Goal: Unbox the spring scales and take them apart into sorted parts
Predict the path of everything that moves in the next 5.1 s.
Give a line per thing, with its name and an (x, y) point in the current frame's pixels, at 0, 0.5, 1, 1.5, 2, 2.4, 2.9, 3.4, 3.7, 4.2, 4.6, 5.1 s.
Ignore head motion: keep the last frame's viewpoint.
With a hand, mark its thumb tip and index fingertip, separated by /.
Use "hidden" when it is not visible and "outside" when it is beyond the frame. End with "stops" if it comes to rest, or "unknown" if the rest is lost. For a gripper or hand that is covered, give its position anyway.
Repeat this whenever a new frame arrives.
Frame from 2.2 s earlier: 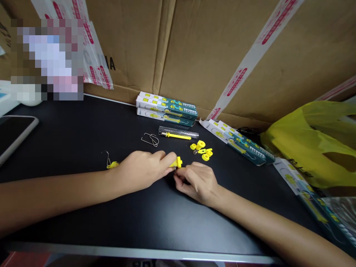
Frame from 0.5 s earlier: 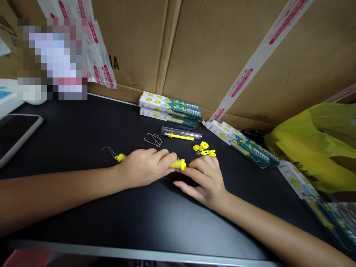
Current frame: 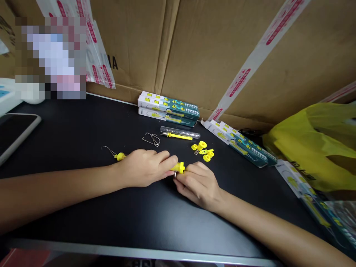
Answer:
yellow spring scale rod with hook: (120, 156) (124, 158) (123, 162) (120, 163) (120, 163) (120, 163) (118, 164) (119, 165) (122, 165) (116, 157) (118, 159) (114, 159)
U-shaped wire handle: (175, 175) (176, 191) (182, 196) (181, 191) (182, 190) (183, 190) (183, 192) (184, 190) (181, 173) (176, 162) (171, 158) (143, 147)
yellow end cap: (179, 168) (180, 184) (182, 188) (180, 180) (181, 179) (181, 179) (179, 181) (182, 179) (188, 191) (177, 176) (176, 188) (175, 179)
left hand: (173, 171)/(170, 162) (175, 186)/(172, 173) (176, 191)/(172, 177) (175, 184)/(169, 173) (176, 183)/(169, 173) (176, 182)/(169, 172) (176, 187)/(166, 176) (177, 184)/(169, 173) (181, 186)/(174, 172) (174, 177)/(166, 169) (174, 186)/(166, 177) (168, 177)/(166, 173)
right hand: (176, 179)/(178, 183) (185, 181)/(182, 177) (184, 181)/(178, 180) (184, 176)/(175, 173) (184, 176)/(177, 174) (183, 175)/(177, 173) (183, 177)/(176, 176) (184, 175)/(178, 175) (183, 171)/(179, 171) (182, 170)/(176, 155) (175, 169)/(169, 158) (157, 147)/(156, 147)

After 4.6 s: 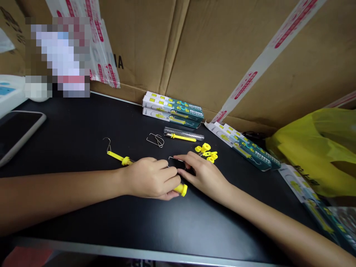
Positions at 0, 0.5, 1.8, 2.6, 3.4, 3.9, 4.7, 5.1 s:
yellow spring scale rod with hook: (122, 159) (119, 159) (118, 158) (119, 158) (124, 156) (166, 161) (162, 160) (157, 162)
U-shaped wire handle: (175, 159) (148, 148) (141, 143) stops
yellow end cap: (182, 190) (180, 181) (194, 168) (213, 147) stops
clear plastic tube: hidden hidden (175, 171) (174, 169) (183, 166) (190, 160) (188, 161) (175, 166)
flat yellow slotted piece: hidden hidden hidden hidden (176, 165) (186, 160) (187, 161) (190, 170)
left hand: (178, 188)/(170, 179) (172, 178)/(170, 174) (172, 171)/(171, 164) (168, 171)/(170, 164) (171, 169)/(168, 162) (172, 164)/(167, 162) (171, 162)/(172, 154) (162, 140)/(168, 142)
right hand: (178, 170)/(173, 159) (161, 148)/(161, 148) (194, 167)/(192, 162) (213, 150)/(211, 144) (192, 172)/(190, 168) (204, 160)/(205, 160) (203, 163)/(203, 162) (188, 176)/(187, 167)

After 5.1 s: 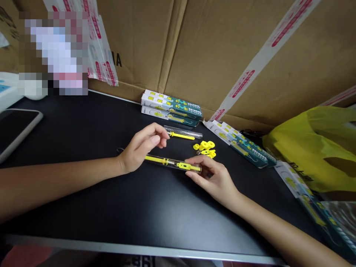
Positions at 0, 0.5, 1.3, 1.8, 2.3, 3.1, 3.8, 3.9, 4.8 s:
small metal clip: hidden hidden (194, 167) (212, 153) (203, 155) (204, 157) hidden hidden hidden
left hand: (160, 137)/(167, 140) (150, 120)/(156, 137) (168, 166)/(169, 160) stops
right hand: (186, 173)/(185, 164) (187, 169)/(185, 162) (194, 172)/(194, 164) (215, 155)/(214, 155) (206, 157)/(206, 155) (208, 156)/(207, 158) (193, 153)/(190, 148) (193, 154)/(189, 151) (198, 154)/(193, 154)

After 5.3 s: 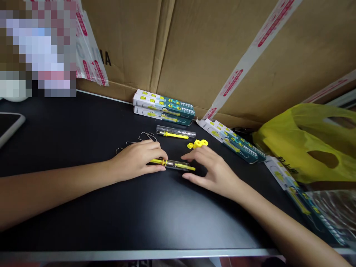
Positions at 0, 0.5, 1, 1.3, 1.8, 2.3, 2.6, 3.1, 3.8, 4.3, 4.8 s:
yellow spring scale rod with hook: (157, 161) (160, 160) (164, 162) (163, 162) (161, 164) (163, 157) (162, 157) (161, 159) (163, 164) (161, 168) (165, 166)
clear plastic tube: (172, 165) (177, 161) (180, 162) (180, 163) (180, 165) (217, 142) (210, 130) (181, 122) (179, 127) stops
flat yellow slotted piece: (185, 167) (192, 164) (194, 164) (196, 165) (193, 166) (191, 150) (184, 145) (178, 157) (181, 170) (175, 169) (181, 170)
left hand: (164, 168)/(166, 162) (165, 164)/(157, 159) (165, 165)/(162, 164) (164, 166)/(163, 164) (166, 170)/(165, 163) (164, 160)/(161, 159) (163, 159)/(160, 159) (162, 160)/(158, 162) (164, 165)/(161, 166) (168, 170)/(166, 163) (167, 168)/(162, 167)
right hand: (186, 171)/(184, 161) (191, 169)/(191, 162) (195, 168)/(194, 162) (196, 169)/(194, 162) (196, 171)/(195, 164) (235, 132)/(237, 131) (229, 122)/(227, 126) (196, 128)/(198, 125) (180, 174)/(176, 163) (177, 171)/(174, 176) (175, 175)/(175, 171)

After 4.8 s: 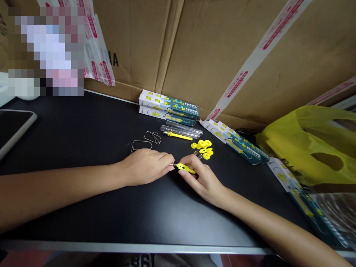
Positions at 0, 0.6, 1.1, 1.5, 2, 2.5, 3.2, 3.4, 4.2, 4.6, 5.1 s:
yellow spring scale rod with hook: (170, 165) (172, 168) (173, 170) (171, 164) (168, 164) (170, 165) (175, 164) (176, 167) (181, 162) (172, 171) (168, 164)
flat yellow slotted piece: (186, 168) (177, 169) (181, 172) (186, 168) (186, 164) (195, 156) (198, 149) stops
left hand: (172, 166)/(166, 166) (173, 168)/(167, 167) (172, 168)/(168, 168) (170, 166)/(166, 165) (166, 166)/(167, 165) (163, 165)/(170, 163) (171, 166)/(167, 166) (173, 168)/(167, 169) (169, 159)/(174, 156) (166, 158)/(176, 157) (168, 166)/(174, 163)
right hand: (180, 173)/(180, 169) (179, 171)/(178, 177) (182, 171)/(181, 182) (187, 166)/(184, 177) (184, 167)/(180, 161) (197, 160)/(198, 157) (204, 151)/(206, 151) (187, 171)/(185, 162) (194, 171)/(200, 170) (176, 208)/(178, 195) (185, 172)/(188, 156)

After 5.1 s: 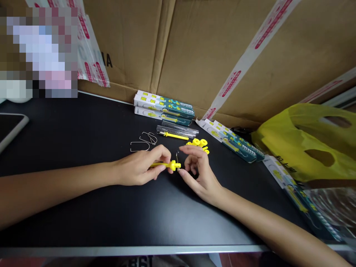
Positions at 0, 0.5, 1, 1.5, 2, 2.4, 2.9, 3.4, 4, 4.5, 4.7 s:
yellow spring scale rod with hook: (163, 165) (166, 169) (167, 163) (168, 165) (172, 173) (172, 173) (168, 176) (171, 171) (169, 173) (170, 167) (170, 166)
left hand: (163, 167)/(169, 164) (168, 173)/(171, 171) (166, 165)/(164, 169) (166, 167)/(162, 168) (170, 174)/(166, 173) (169, 175)/(163, 175) (169, 179)/(176, 168) (170, 170)/(170, 167) (169, 173)/(176, 161) (166, 168)/(171, 160) (163, 167)/(165, 165)
right hand: (180, 172)/(183, 156) (177, 176)/(175, 169) (176, 175)/(178, 177) (181, 179)/(186, 175) (180, 166)/(175, 165) (180, 166)/(182, 163) (176, 175)/(173, 163) (176, 171)/(175, 175) (170, 183)/(180, 187) (168, 174)/(171, 183) (168, 170)/(167, 181)

